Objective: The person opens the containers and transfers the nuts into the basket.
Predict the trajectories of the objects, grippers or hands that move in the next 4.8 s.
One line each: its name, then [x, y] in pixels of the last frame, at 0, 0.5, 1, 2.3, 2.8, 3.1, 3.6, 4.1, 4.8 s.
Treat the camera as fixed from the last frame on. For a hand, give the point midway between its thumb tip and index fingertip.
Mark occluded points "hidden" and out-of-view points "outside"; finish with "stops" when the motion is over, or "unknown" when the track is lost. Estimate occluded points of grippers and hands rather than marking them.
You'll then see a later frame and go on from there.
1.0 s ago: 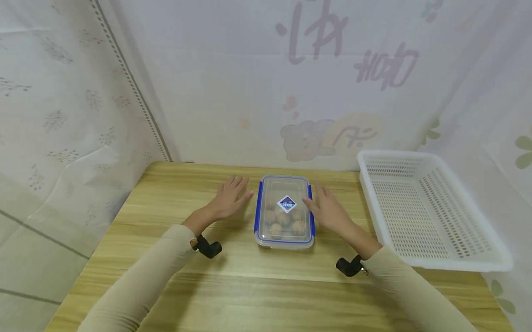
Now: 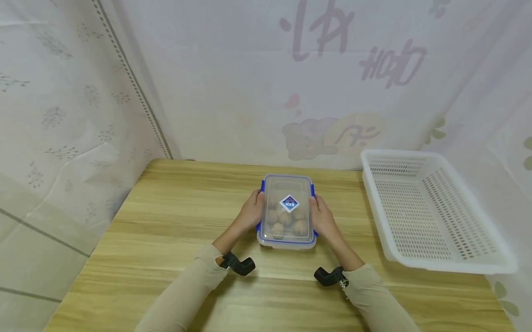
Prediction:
clear plastic lid with blue trim: [288, 208] [287, 209] [288, 208] [287, 209] [287, 208] [287, 208] [287, 208] [288, 208] [289, 196]
left hand: [256, 191] [256, 192] [256, 191] [252, 196] [250, 196] [251, 193] [258, 202] [258, 202] [259, 184]
right hand: [308, 196] [308, 196] [309, 200] [296, 199] [296, 199] [299, 200] [304, 209] [302, 208] [309, 192]

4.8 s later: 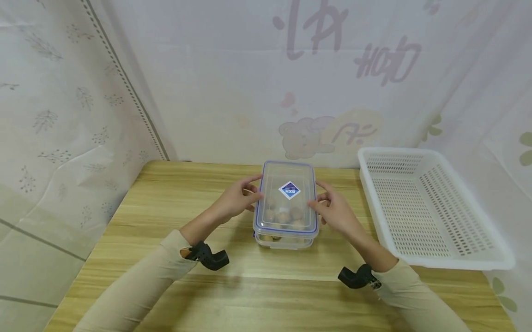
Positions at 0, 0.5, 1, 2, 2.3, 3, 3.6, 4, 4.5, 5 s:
clear plastic lid with blue trim: [287, 196] [285, 177] [282, 171] [226, 193] [215, 199] [205, 211] [203, 218] stops
left hand: [256, 185] [250, 173] [246, 166] [195, 176] [185, 185] [176, 200] [174, 207] [174, 210] [174, 210] [174, 192]
right hand: [306, 192] [312, 176] [303, 174] [250, 181] [237, 188] [228, 203] [225, 214] [225, 214] [222, 209] [223, 187]

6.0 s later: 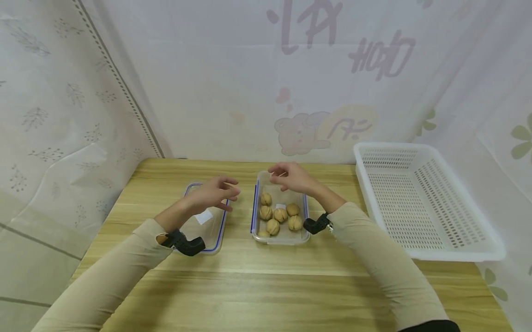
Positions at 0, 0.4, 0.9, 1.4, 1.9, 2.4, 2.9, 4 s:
walnut: [266, 199] [266, 199] [266, 199] [265, 199] [266, 199] [271, 189] [288, 172] [365, 147]
left hand: [231, 188] [247, 198] [250, 202] stops
right hand: [262, 176] [263, 187] [258, 196] [257, 201] [258, 199] [264, 188] [279, 171] [361, 146]

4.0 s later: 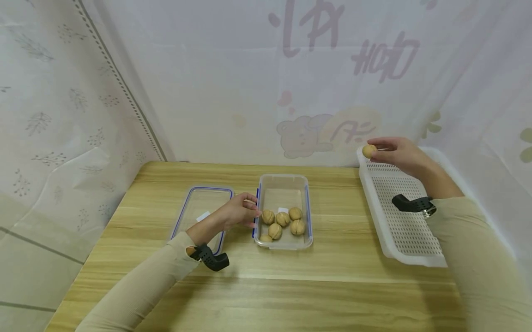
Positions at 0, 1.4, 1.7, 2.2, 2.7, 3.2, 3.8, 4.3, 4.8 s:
walnut: [369, 150] [375, 179] stops
right hand: [365, 149] [370, 177] [364, 175] [364, 175] [372, 167] [378, 157] [355, 166] [325, 172] [298, 183]

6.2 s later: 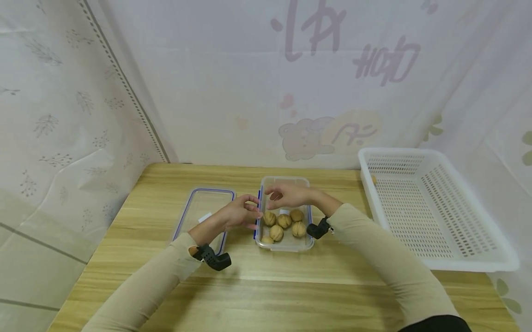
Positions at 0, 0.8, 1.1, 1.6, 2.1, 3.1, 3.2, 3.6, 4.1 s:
walnut: [269, 219] [269, 218] [269, 218] [270, 217] [273, 207] [305, 177] [311, 174] [332, 161] [364, 155]
right hand: [259, 200] [259, 217] [260, 219] [260, 218] [264, 209] [296, 176] [301, 172] [324, 159] [357, 153]

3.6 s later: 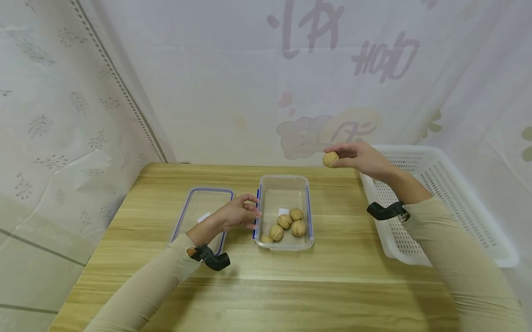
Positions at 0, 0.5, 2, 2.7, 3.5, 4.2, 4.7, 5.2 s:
walnut: [331, 159] [363, 152] [392, 173] [383, 178] [380, 177] [380, 178] [380, 178] hidden
right hand: [322, 157] [356, 150] [388, 173] [379, 176] [378, 172] [384, 157] [365, 159] [335, 165]

